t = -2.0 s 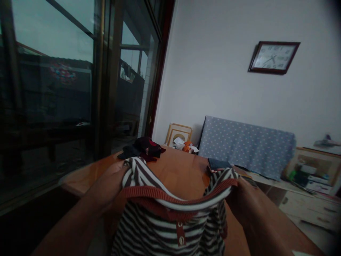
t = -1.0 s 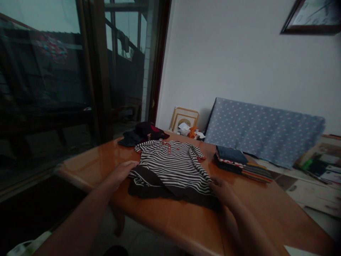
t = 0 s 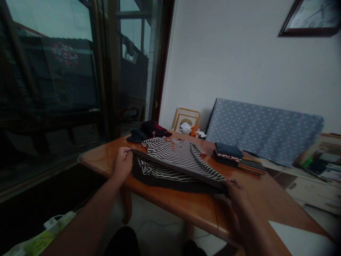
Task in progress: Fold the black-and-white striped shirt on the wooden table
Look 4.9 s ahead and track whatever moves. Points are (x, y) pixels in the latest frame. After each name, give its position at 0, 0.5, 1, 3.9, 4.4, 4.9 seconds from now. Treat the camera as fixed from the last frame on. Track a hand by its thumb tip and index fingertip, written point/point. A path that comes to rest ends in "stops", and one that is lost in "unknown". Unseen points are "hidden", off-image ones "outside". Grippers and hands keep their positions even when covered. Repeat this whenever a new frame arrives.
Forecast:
black-and-white striped shirt: (176, 164) (177, 171) (177, 183) (181, 182) (185, 179) (183, 178)
left hand: (133, 152)/(132, 151) (142, 164)/(140, 166) (148, 165)/(145, 169) (187, 149)/(186, 151) unknown
right hand: (223, 180)/(225, 182) (233, 193)/(232, 193) (244, 218)/(239, 215) (227, 166)/(227, 170) (221, 165)/(222, 169) (224, 168)/(225, 168)

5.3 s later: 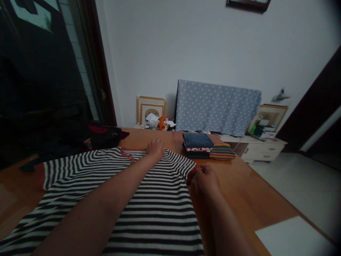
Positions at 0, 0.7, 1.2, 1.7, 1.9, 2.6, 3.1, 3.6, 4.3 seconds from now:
black-and-white striped shirt: (145, 210) (127, 198) (127, 197) (134, 216) (136, 213) (140, 205) (137, 207) stops
left hand: (164, 149)/(165, 146) (189, 162)/(190, 161) (201, 167)/(198, 167) (152, 154)/(154, 156) (120, 153)/(122, 154) (116, 149)/(115, 149) (123, 153)/(123, 149) (158, 160)/(160, 158) (169, 162)/(167, 154)
right hand: (198, 170)/(199, 167) (200, 163)/(200, 165) (202, 161)/(198, 164) (205, 163)/(208, 160) (193, 167)/(191, 164) (188, 177)/(192, 172) (191, 174)/(193, 172) (199, 169)/(198, 167) (196, 172)/(194, 176)

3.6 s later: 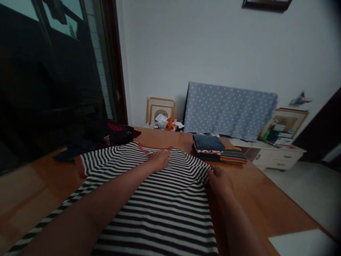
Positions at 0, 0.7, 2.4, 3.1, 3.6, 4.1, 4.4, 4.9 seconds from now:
black-and-white striped shirt: (149, 199) (150, 201) (132, 230) (139, 237) (140, 243) (139, 231) (138, 234) (135, 246)
left hand: (169, 159)/(171, 157) (180, 161)/(178, 154) outside outside outside outside outside outside
right hand: (210, 170)/(209, 168) (207, 173)/(204, 176) outside unknown

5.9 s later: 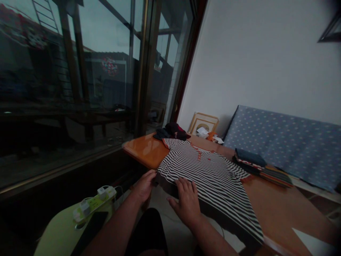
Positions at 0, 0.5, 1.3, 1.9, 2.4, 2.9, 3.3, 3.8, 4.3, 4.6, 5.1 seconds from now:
black-and-white striped shirt: (201, 178) (201, 174) (198, 178) (197, 177) (191, 171) (189, 167) (187, 164) (184, 163) (188, 164) (191, 169) (191, 173)
left hand: (159, 174)/(159, 176) (151, 167)/(152, 167) (154, 166)/(153, 165) (164, 152)/(163, 152) (172, 145)/(170, 145) (176, 144)/(173, 147) (175, 147)/(173, 148) (175, 147)/(173, 148) (173, 143)/(170, 145) (171, 148)/(171, 147) (167, 136)/(166, 138)
right hand: (173, 196)/(176, 181) (200, 180)/(198, 177) (233, 201)/(233, 199) (232, 190)/(234, 196) (209, 167)/(209, 170) (183, 141)/(185, 139) (172, 140)/(176, 130) (175, 136)/(178, 129) (185, 136)/(184, 138) (184, 142)/(184, 142) (184, 139)/(184, 139)

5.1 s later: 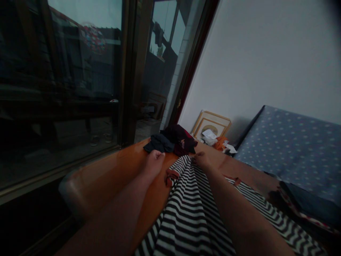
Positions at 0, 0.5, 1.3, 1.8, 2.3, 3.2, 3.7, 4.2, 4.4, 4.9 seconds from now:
black-and-white striped shirt: (202, 217) (201, 220) (197, 217) (196, 218) (201, 225) outside outside outside outside outside
left hand: (165, 155)/(164, 157) (170, 163)/(167, 168) (163, 163)/(161, 164) (163, 159)/(160, 163) (163, 161)/(158, 163) (134, 244)/(129, 250) outside unknown
right hand: (193, 157)/(193, 157) (180, 167)/(178, 164) (187, 154)/(188, 152) (203, 170)/(203, 165) unknown

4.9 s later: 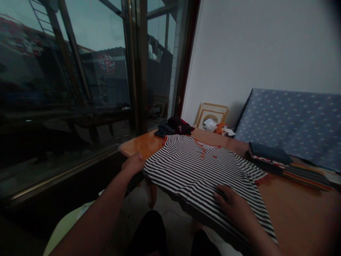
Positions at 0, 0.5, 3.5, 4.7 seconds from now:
black-and-white striped shirt: (200, 178) (200, 176) (203, 171) (202, 169)
left hand: (145, 160)/(142, 161) (160, 151)/(158, 154) (199, 137)/(197, 132) (207, 146)/(207, 145)
right hand: (217, 195)/(217, 188) (218, 196)/(216, 188) (229, 146)/(230, 145) (217, 144)/(216, 144)

